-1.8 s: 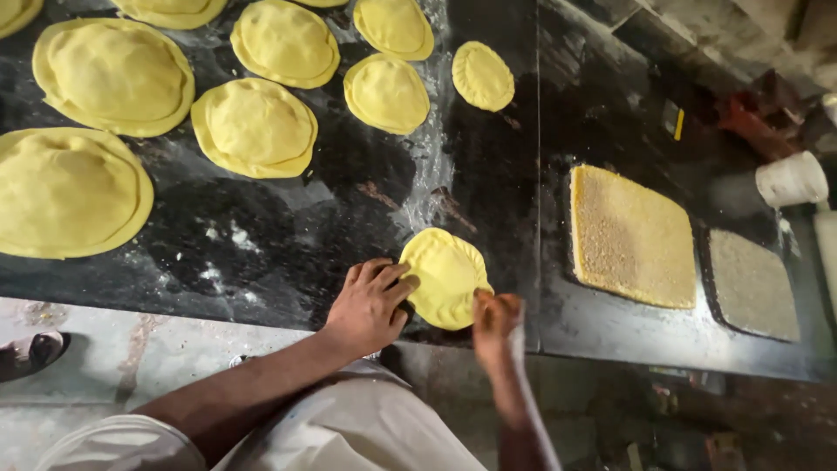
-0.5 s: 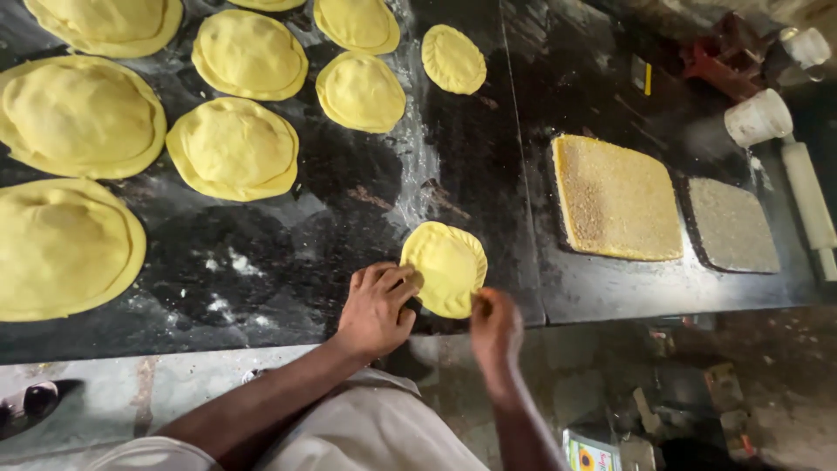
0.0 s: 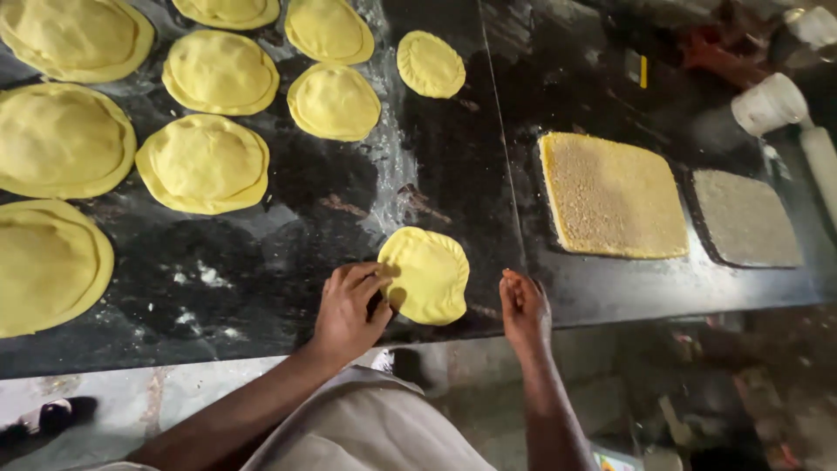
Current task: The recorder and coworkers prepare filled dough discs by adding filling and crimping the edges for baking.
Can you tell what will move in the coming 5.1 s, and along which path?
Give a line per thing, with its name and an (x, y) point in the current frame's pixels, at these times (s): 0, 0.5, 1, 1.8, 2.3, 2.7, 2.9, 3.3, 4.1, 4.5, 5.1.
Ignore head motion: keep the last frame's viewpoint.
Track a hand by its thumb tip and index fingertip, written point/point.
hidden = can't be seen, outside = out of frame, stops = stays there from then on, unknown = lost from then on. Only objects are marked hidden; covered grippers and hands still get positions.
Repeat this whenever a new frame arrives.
left hand: (386, 303)/(390, 277) (456, 255)/(448, 219) (446, 292)/(444, 262) (353, 289)/(338, 270) (352, 287)/(331, 272) (346, 296)/(332, 277) stops
right hand: (503, 282)/(507, 274) (520, 271)/(522, 260) (527, 279)/(521, 275) (483, 258)/(479, 244) (421, 228)/(418, 219) (428, 229)/(421, 221) (433, 234)/(424, 226) (435, 236)/(432, 224) (456, 265)/(452, 255) (457, 285)/(449, 266) (456, 290)/(452, 275)

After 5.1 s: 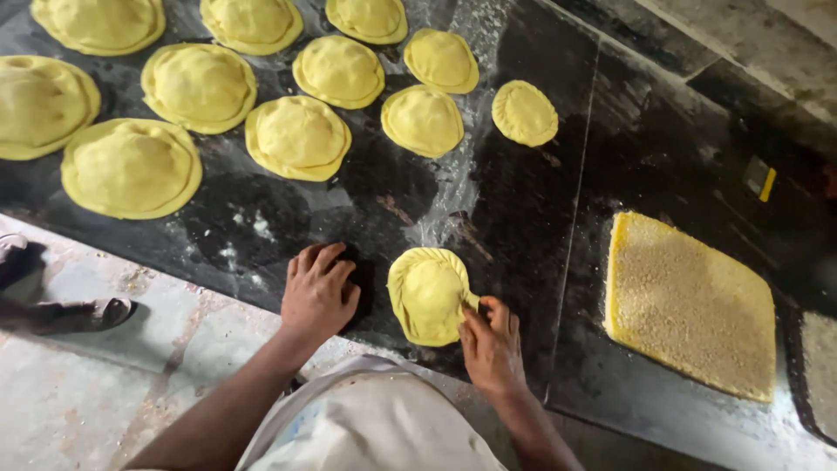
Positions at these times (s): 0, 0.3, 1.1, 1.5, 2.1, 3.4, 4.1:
left hand: (352, 286)/(350, 264) (349, 284)/(348, 264) (348, 287)/(348, 271) (346, 289)/(349, 274) (342, 293)/(348, 278) (362, 281)/(370, 267) (439, 288)/(435, 258)
right hand: (465, 323)/(465, 306) (467, 302)/(475, 293) (449, 332)/(457, 314) (459, 322)/(468, 319) (457, 325)/(471, 326) (513, 324)/(518, 312) (552, 329)/(550, 323)

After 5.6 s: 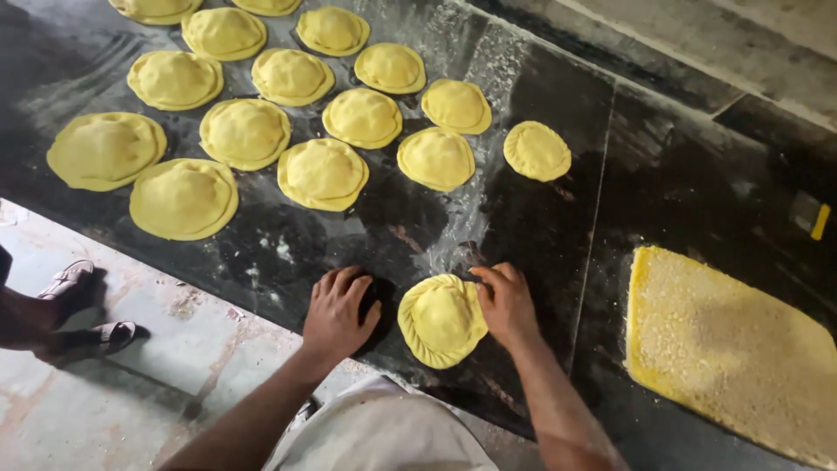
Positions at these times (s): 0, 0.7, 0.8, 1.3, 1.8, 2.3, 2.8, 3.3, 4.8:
left hand: (376, 303)/(367, 275) (371, 308)/(368, 288) (371, 309)/(368, 287) (370, 310)/(368, 291) (370, 313)/(368, 292) (371, 315)/(368, 294) stops
right hand: (479, 288)/(474, 271) (483, 311)/(472, 298) (478, 298)/(478, 287) (487, 324)/(477, 310) (476, 336)/(475, 321) (475, 342)/(475, 326) (478, 342)/(478, 326) (475, 340)/(483, 332) (478, 378)/(477, 356)

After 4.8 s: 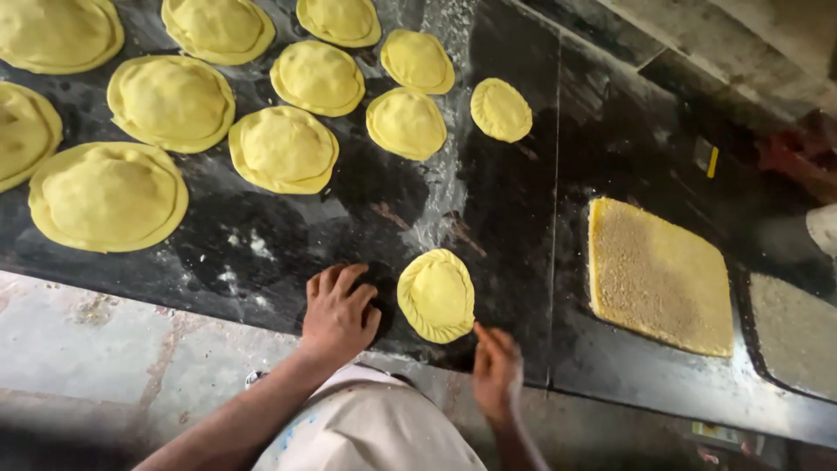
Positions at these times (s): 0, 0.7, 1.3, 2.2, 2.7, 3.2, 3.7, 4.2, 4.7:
yellow filled dough disc: (435, 296) (435, 296) (435, 296) (435, 296) (433, 293) (445, 303) (553, 82) (510, 55) (510, 55)
right hand: (480, 343)/(476, 323) (480, 342)/(478, 317) (477, 321)/(468, 312) (435, 288)/(453, 248) (451, 277)/(468, 247) (461, 299)/(471, 274) (567, 70)/(594, 43) (483, 66)/(487, 65) (414, 96)/(429, 92)

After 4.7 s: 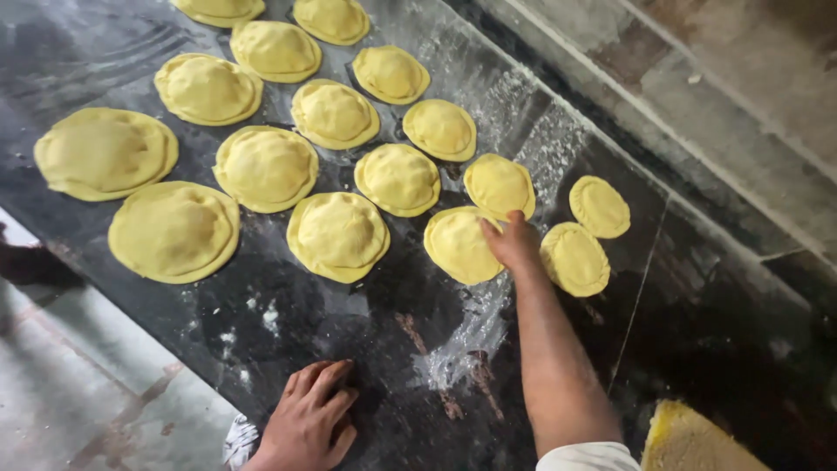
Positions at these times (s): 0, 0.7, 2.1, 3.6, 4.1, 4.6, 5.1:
yellow filled dough disc: (466, 243) (445, 250) (450, 434) (452, 426) stops
left hand: (347, 428)/(351, 392) (351, 428)/(350, 387) outside (466, 437)/(468, 389) (462, 408)/(466, 376) (398, 457)/(413, 415) outside/(407, 445)
right hand: (486, 218)/(503, 217) (449, 268)/(470, 239) outside (465, 429)/(460, 402) (472, 406)/(467, 378) (482, 469)/(482, 428) outside/(466, 470)

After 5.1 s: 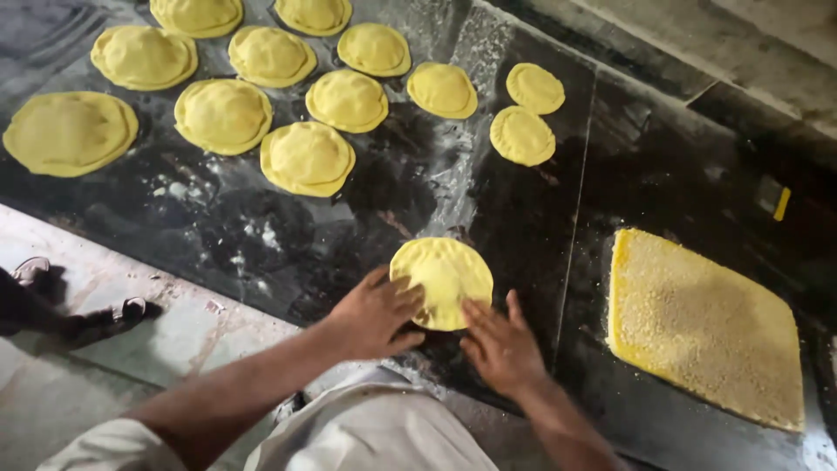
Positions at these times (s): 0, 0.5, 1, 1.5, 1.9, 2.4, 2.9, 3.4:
left hand: (414, 339)/(414, 301) (416, 357)/(425, 315) (422, 338)/(420, 311) (384, 310)/(373, 269) (384, 309)/(374, 274) (374, 309)/(372, 274) stops
right hand: (465, 340)/(465, 304) (449, 352)/(453, 318) (472, 299)/(473, 292) (455, 240)/(452, 228) (479, 258)/(466, 251) (469, 256)/(465, 249) (470, 257)/(472, 249) (477, 262)/(481, 250)

